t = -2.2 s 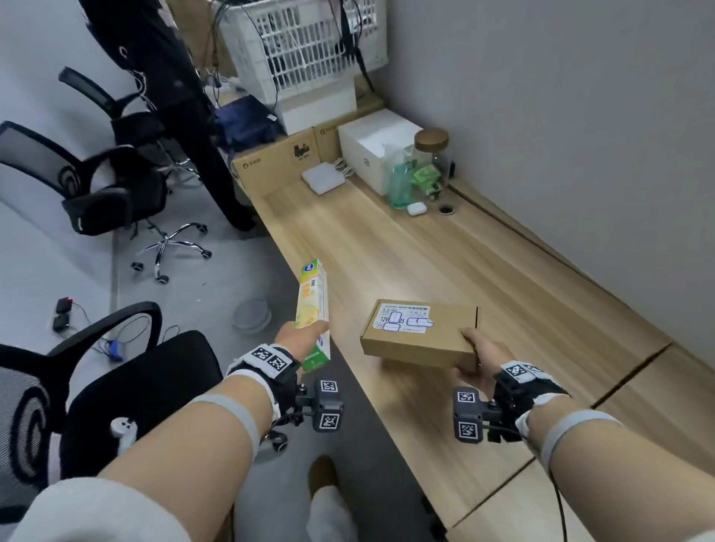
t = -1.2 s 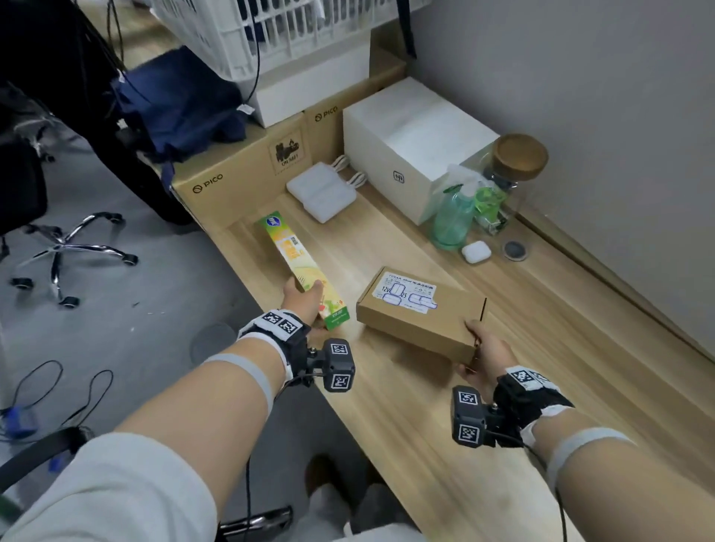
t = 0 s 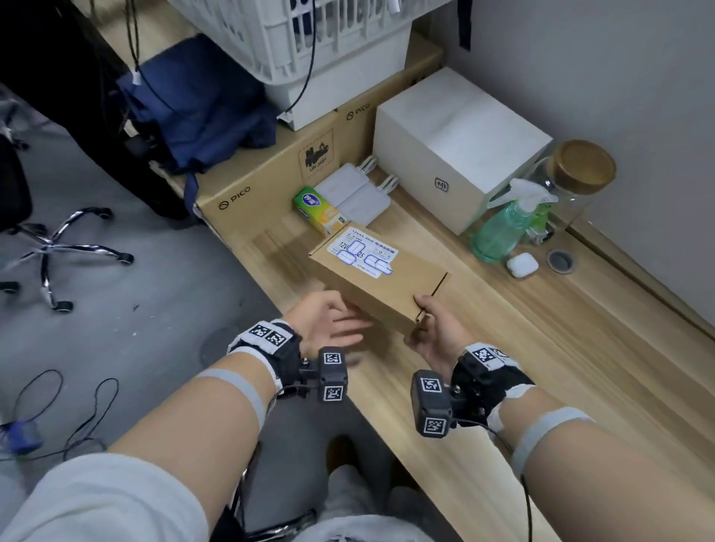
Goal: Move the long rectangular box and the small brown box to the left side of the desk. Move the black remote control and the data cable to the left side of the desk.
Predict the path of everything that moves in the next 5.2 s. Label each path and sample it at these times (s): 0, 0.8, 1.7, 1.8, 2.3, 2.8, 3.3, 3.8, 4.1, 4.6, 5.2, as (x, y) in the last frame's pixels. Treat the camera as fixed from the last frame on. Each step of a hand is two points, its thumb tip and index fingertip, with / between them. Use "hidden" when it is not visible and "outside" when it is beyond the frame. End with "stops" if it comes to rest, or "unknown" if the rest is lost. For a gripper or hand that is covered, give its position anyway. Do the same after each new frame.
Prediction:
small brown cardboard box: (378, 274) (302, 251) hidden hidden hidden hidden hidden hidden hidden hidden hidden
left hand: (351, 312)/(360, 309) (295, 277)/(296, 281) outside outside unknown
right hand: (414, 297)/(405, 304) (410, 327)/(404, 330) outside outside unknown

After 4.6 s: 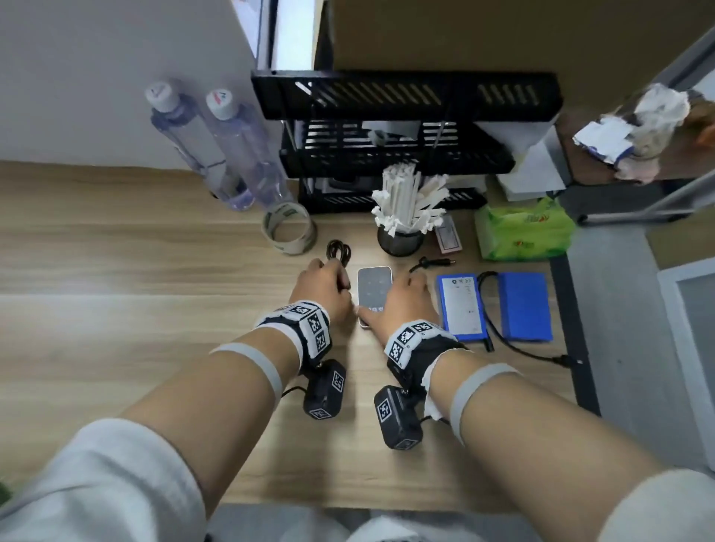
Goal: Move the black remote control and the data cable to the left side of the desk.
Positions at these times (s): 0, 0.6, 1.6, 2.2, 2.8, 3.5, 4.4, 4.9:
black remote control: (374, 292) (227, 324) outside outside outside outside outside outside
coiled black data cable: (338, 255) (130, 375) outside outside outside outside outside outside
left hand: (342, 293)/(344, 286) (132, 381)/(129, 390) outside outside outside outside outside outside
right hand: (357, 310)/(399, 280) (219, 329)/(231, 332) outside outside outside outside outside outside

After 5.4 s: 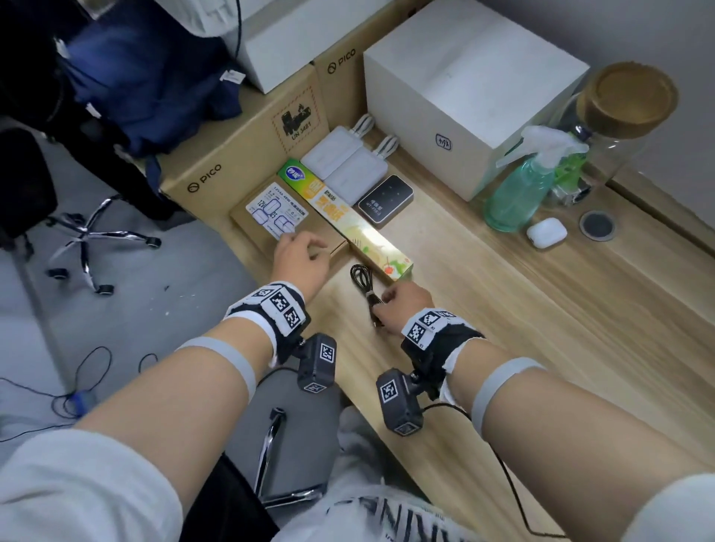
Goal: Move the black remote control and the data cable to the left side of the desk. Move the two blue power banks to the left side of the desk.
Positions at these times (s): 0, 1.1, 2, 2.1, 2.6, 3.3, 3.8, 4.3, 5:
coiled black data cable: (366, 291) (353, 276) stops
left hand: (320, 255)/(326, 249) outside unknown
right hand: (375, 304)/(382, 304) outside unknown

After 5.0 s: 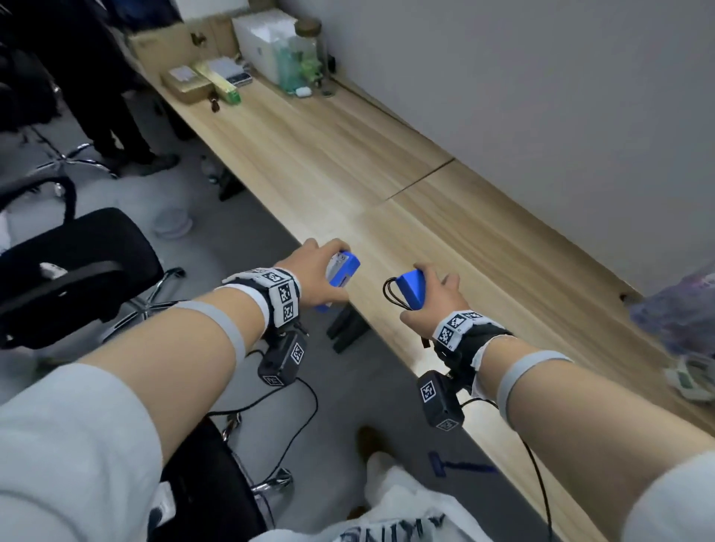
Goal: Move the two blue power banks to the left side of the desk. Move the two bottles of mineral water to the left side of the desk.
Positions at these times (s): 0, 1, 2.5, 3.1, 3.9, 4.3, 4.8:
blue power bank with white label: (341, 272) (211, 125) (266, 100) (259, 89) (253, 79) (249, 85) (249, 85)
plain blue power bank: (411, 288) (251, 134) (277, 108) (272, 99) (267, 94) stops
left hand: (345, 295)/(347, 254) (212, 124)/(209, 105) (256, 99)/(266, 89) (256, 88)/(252, 78) (253, 85)/(257, 75) (294, 90)/(300, 90) (390, 158)/(396, 164)
right hand: (407, 314)/(414, 269) (244, 143)/(252, 120) (264, 107)/(286, 107) (259, 95)/(286, 95) (257, 88)/(278, 92) (296, 101)/(314, 107) (398, 189)/(411, 194)

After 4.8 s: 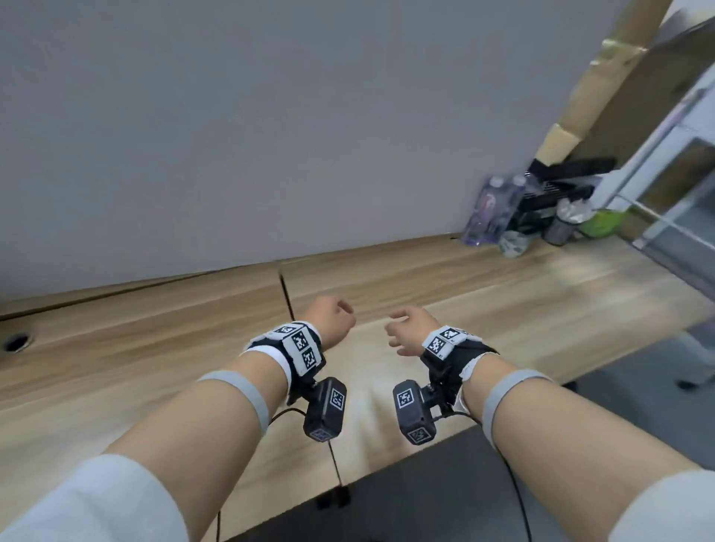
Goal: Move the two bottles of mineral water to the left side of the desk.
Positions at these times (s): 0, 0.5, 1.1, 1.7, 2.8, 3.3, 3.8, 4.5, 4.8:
water bottle with red label: (483, 212) (483, 212) (483, 212) (483, 212) (487, 211) (442, 218) (258, 387) outside outside
clear water bottle: (506, 209) (506, 209) (506, 209) (506, 209) (515, 197) (492, 197) (386, 274) (35, 322) outside
left hand: (354, 316)/(353, 314) (493, 281)/(494, 282) (543, 223)/(542, 221) (520, 185)/(506, 180) (500, 207)/(482, 201) (455, 208)/(418, 205) (278, 360)/(197, 397) outside outside
right hand: (387, 328)/(388, 319) (544, 304)/(543, 297) (594, 236)/(590, 229) (553, 196)/(549, 190) (511, 202)/(511, 189) (476, 204)/(471, 183) (351, 280)/(338, 242) (15, 337)/(24, 294) outside/(8, 300)

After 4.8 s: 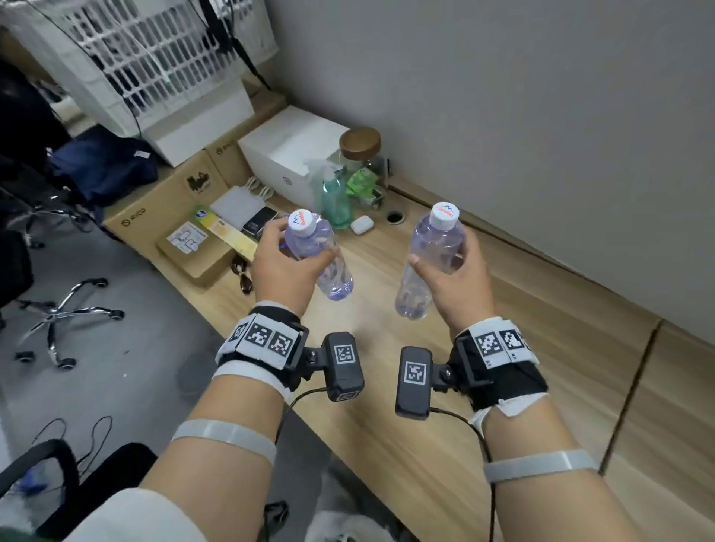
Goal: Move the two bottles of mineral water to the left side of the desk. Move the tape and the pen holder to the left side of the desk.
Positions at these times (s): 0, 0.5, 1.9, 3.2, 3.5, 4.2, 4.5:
water bottle with red label: (318, 255) (392, 191) (424, 191) stops
clear water bottle: (430, 260) (447, 218) (456, 201) stops
left hand: (336, 248)/(303, 229) (402, 189)/(388, 168) outside/(703, 302) unknown
right hand: (413, 257)/(442, 225) (430, 213)/(460, 202) outside unknown

